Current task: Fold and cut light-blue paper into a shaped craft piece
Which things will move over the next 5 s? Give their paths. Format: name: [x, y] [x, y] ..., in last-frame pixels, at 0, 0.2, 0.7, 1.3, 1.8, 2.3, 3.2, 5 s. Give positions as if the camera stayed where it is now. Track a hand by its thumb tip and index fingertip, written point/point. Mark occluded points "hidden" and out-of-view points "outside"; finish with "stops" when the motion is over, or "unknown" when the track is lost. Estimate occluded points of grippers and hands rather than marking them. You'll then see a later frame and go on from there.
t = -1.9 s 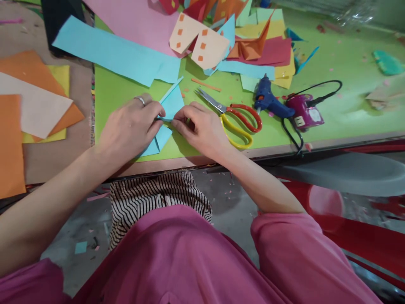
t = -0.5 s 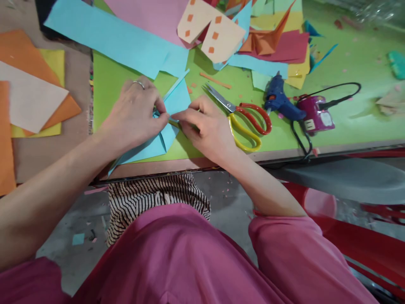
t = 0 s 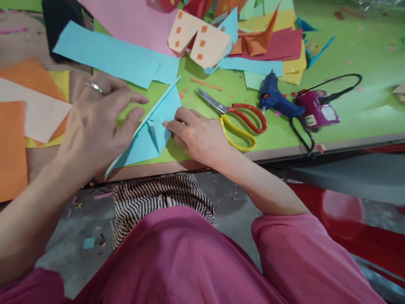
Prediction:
light-blue folded paper piece: [153, 127] [158, 126] [160, 123] [160, 123] [161, 124] [162, 121] [152, 123] [124, 119]
left hand: [145, 109]/[149, 102] [169, 149]/[167, 128] [169, 151]/[157, 119] [177, 150]/[161, 120] [174, 153]/[160, 121] [176, 155]/[160, 119] [139, 137]/[152, 125] unknown
right hand: [177, 129]/[166, 130] [176, 130]/[168, 130] [177, 131]/[166, 127] [176, 131]/[165, 127] [184, 134]/[171, 124] [184, 132]/[170, 123] [187, 126]/[177, 116] [119, 121]/[119, 122]

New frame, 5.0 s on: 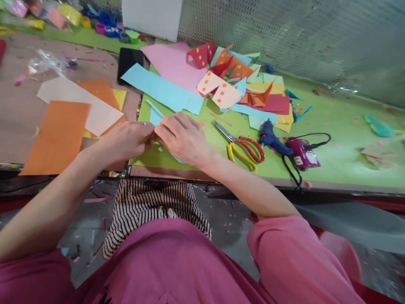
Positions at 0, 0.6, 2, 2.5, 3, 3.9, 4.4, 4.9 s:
light-blue folded paper piece: [162, 131] [159, 128] [167, 143] stops
right hand: [159, 132]/[156, 133] [159, 130]/[157, 132] [165, 142]/[167, 143] [164, 140]/[165, 143] [173, 157]/[170, 157] [167, 145]/[165, 141] [164, 143]/[165, 142] [168, 138]/[168, 142]

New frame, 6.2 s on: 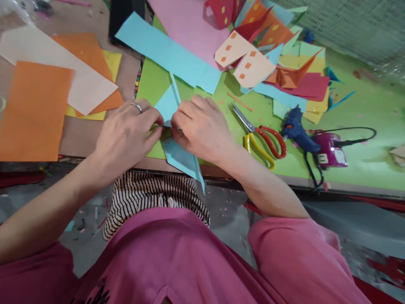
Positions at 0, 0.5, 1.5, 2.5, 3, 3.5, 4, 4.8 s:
left hand: [160, 123]/[160, 126] [164, 123]/[156, 127] [161, 118]/[156, 122] [174, 121]/[172, 125] [172, 117]/[169, 122] [169, 118]/[168, 123] [171, 114]/[169, 119] [176, 114]/[172, 114]
right hand: [173, 121]/[174, 124] [172, 122]/[174, 126] [193, 119]/[181, 122] [194, 121]/[181, 123] [192, 123]/[178, 124] [189, 124]/[178, 127] [190, 122]/[180, 124] [180, 122]/[184, 124]

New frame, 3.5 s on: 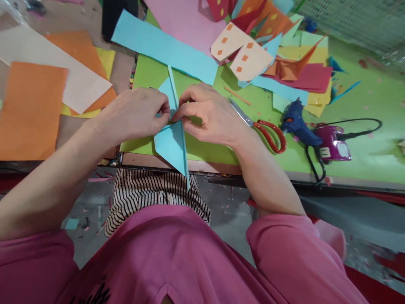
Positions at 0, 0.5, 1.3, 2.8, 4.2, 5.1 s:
left hand: [164, 114]/[164, 120] [166, 110]/[165, 116] [171, 110]/[167, 111] [146, 110]/[151, 103] [168, 158]/[173, 120] [176, 167]/[187, 138]
right hand: [184, 120]/[174, 123] [185, 118]/[176, 120] [176, 118]/[180, 120] [179, 113]/[177, 118] [189, 124]/[177, 121] [205, 166]/[190, 146]

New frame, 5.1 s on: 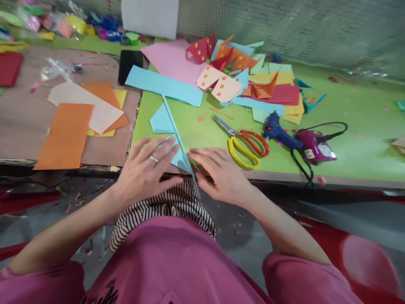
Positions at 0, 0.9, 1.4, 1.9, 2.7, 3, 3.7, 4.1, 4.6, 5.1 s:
light-blue folded paper piece: [170, 134] [168, 135] [168, 134] [164, 145] [117, 115] [141, 114] [175, 120] [198, 109] [188, 146] [177, 150]
left hand: [173, 170]/[180, 145] [161, 144]/[162, 129] [151, 137]/[158, 133] [174, 178]/[177, 152] [27, 53]/[53, 78] [96, 83]/[106, 81] [151, 112]/[151, 104] [179, 97]/[182, 97] [177, 146]/[184, 142] [168, 176]/[173, 159]
right hand: [197, 169]/[183, 153] [172, 136]/[164, 132] [171, 134]/[165, 134] [194, 139]/[179, 134] [193, 116]/[185, 93] [178, 129]/[175, 123] [203, 113]/[202, 117] [218, 113]/[211, 104] [197, 168]/[194, 169] [180, 191]/[173, 173]

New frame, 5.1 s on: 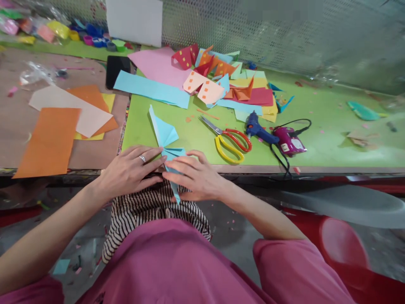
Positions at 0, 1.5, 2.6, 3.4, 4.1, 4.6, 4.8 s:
light-blue folded paper piece: [168, 150] [170, 149] [171, 149] [171, 146] [169, 140] stops
left hand: [160, 175]/[165, 159] [167, 185]/[171, 150] [168, 185]/[170, 150] [170, 184]/[169, 147] [171, 174]/[167, 140] [165, 170]/[170, 166] [165, 173]/[169, 170]
right hand: [173, 190]/[166, 172] [169, 180]/[168, 149] [174, 154]/[167, 150] [172, 167]/[168, 148] [174, 173]/[172, 159] [174, 172]/[174, 163] [175, 169]/[175, 166]

